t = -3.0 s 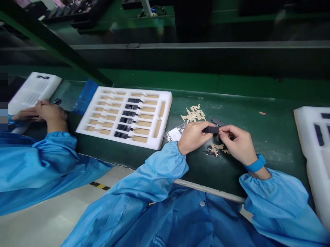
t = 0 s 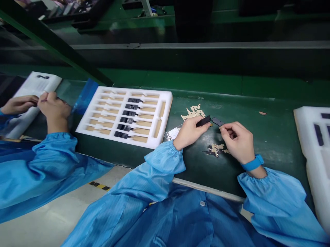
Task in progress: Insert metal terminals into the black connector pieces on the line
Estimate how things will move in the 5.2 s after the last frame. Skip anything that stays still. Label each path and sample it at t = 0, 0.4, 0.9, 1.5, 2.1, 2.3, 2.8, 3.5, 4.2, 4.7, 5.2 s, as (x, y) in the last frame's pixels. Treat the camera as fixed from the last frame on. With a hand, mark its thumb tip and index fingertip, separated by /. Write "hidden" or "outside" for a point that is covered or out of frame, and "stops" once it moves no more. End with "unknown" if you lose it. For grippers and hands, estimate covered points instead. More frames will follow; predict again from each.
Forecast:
black connector piece: (204, 121) (208, 125) (202, 120) (205, 122) (214, 128) (210, 121) (218, 129) stops
small terminal strip with tan backing: (218, 126) (217, 129) (211, 133) (222, 127) (221, 128) (220, 127) hidden hidden hidden hidden hidden
left hand: (210, 124)/(204, 128) (212, 128)/(210, 129) (211, 121)/(206, 125) (209, 122)/(209, 121) (217, 134)/(215, 123) (211, 126)/(213, 121) (214, 132)/(218, 127) (214, 134)/(219, 127) stops
right hand: (223, 129)/(221, 130) (223, 131)/(222, 133) (213, 133)/(218, 137) (228, 122)/(224, 128) (221, 129)/(224, 130) (222, 128)/(225, 129) (220, 131)/(223, 131) stops

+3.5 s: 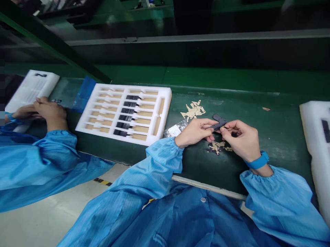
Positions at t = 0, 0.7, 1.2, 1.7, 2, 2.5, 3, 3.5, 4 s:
right hand: (221, 129)/(224, 129) (221, 129)/(224, 130) (221, 129)/(224, 130) (221, 129)/(224, 129) (221, 129)/(224, 130) (222, 128)/(225, 130) (226, 125)/(228, 129) (224, 125)/(224, 121) (224, 128)/(227, 128)

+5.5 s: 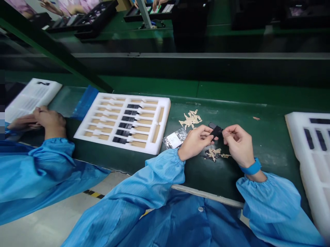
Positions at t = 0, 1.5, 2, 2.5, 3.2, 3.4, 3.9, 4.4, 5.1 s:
black connector piece: (216, 132) hidden hidden (214, 140) (227, 147) (227, 148) (223, 145) (230, 156) (250, 121)

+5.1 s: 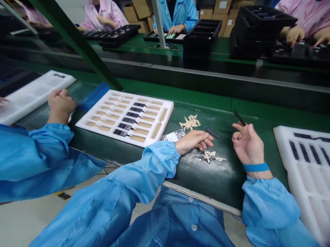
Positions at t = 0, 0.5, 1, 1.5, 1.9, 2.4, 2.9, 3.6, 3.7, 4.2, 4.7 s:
black connector piece: (240, 119) (241, 108) (241, 108) (241, 108) (241, 108) (241, 108) (241, 108) (241, 108) (241, 108) (241, 108) hidden
black connector piece: (212, 133) (212, 133) (205, 133) (204, 131) (204, 131) (206, 135) (200, 129) (203, 133) (203, 133) (205, 137) (206, 138)
small terminal strip with tan backing: hidden hidden hidden hidden (208, 154) (215, 145) (211, 136) (212, 139) (211, 141) (210, 141) hidden
left hand: (212, 134)/(213, 140) (209, 131)/(212, 131) (206, 131)/(207, 133) (207, 132)/(208, 134) (207, 132)/(207, 133) (214, 140)/(211, 138) (208, 132)/(203, 136) (210, 136)/(205, 139) (210, 136)/(207, 138) (208, 140)/(206, 142) (208, 140)/(209, 140)
right hand: (243, 123)/(237, 126) (219, 136)/(220, 136) (217, 143)/(218, 144) (214, 151)/(216, 153) (208, 154)/(210, 154) (214, 143)/(213, 141) (213, 144)/(212, 145) (213, 141)/(214, 142) (211, 141)/(212, 142) (212, 141)/(210, 142) (211, 141)/(210, 140)

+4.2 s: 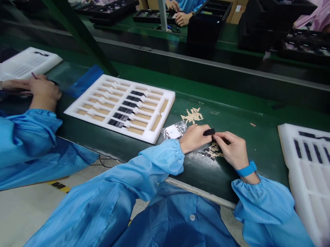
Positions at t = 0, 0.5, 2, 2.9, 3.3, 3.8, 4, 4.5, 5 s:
black connector piece: (209, 132) (209, 133) (207, 129) (209, 132) (198, 117) (207, 130) (205, 129) (203, 132) (192, 116)
small terminal strip with tan backing: (213, 137) hidden (216, 132) (216, 135) (218, 132) (217, 135) (214, 133) (207, 129) (201, 125)
left hand: (210, 136)/(208, 138) (210, 136)/(211, 136) (213, 131)/(209, 134) (213, 135)/(210, 137) (198, 122)/(196, 121) (215, 134)/(216, 132) (213, 133)/(211, 133) (208, 135)/(207, 136) (205, 118)/(200, 117)
right hand: (215, 137)/(212, 138) (214, 137)/(212, 135) (217, 133)/(217, 134) (215, 134)/(216, 135) (218, 132)/(219, 134) (217, 135)/(218, 137) (218, 135)/(219, 136) (214, 136)/(212, 137) (209, 126)/(204, 125)

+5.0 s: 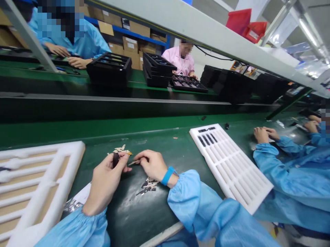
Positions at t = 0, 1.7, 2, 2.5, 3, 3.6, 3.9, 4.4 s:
black connector piece: (115, 160) (145, 165) (145, 162) (147, 163) (148, 163) (147, 163) (148, 162) (146, 161)
left hand: (131, 155)/(127, 155) (150, 166)/(148, 162) (146, 167)/(149, 159) (150, 169)/(153, 160) (150, 169)/(153, 160) (150, 169)/(152, 161) (150, 170)/(152, 161) (149, 164)/(147, 162)
right hand: (142, 159)/(135, 161) (148, 157)/(149, 159) (149, 161)/(152, 160) (149, 165)/(152, 164) (148, 165)/(152, 164) (149, 165)/(152, 164) (150, 165)/(153, 165) (155, 158)/(157, 156)

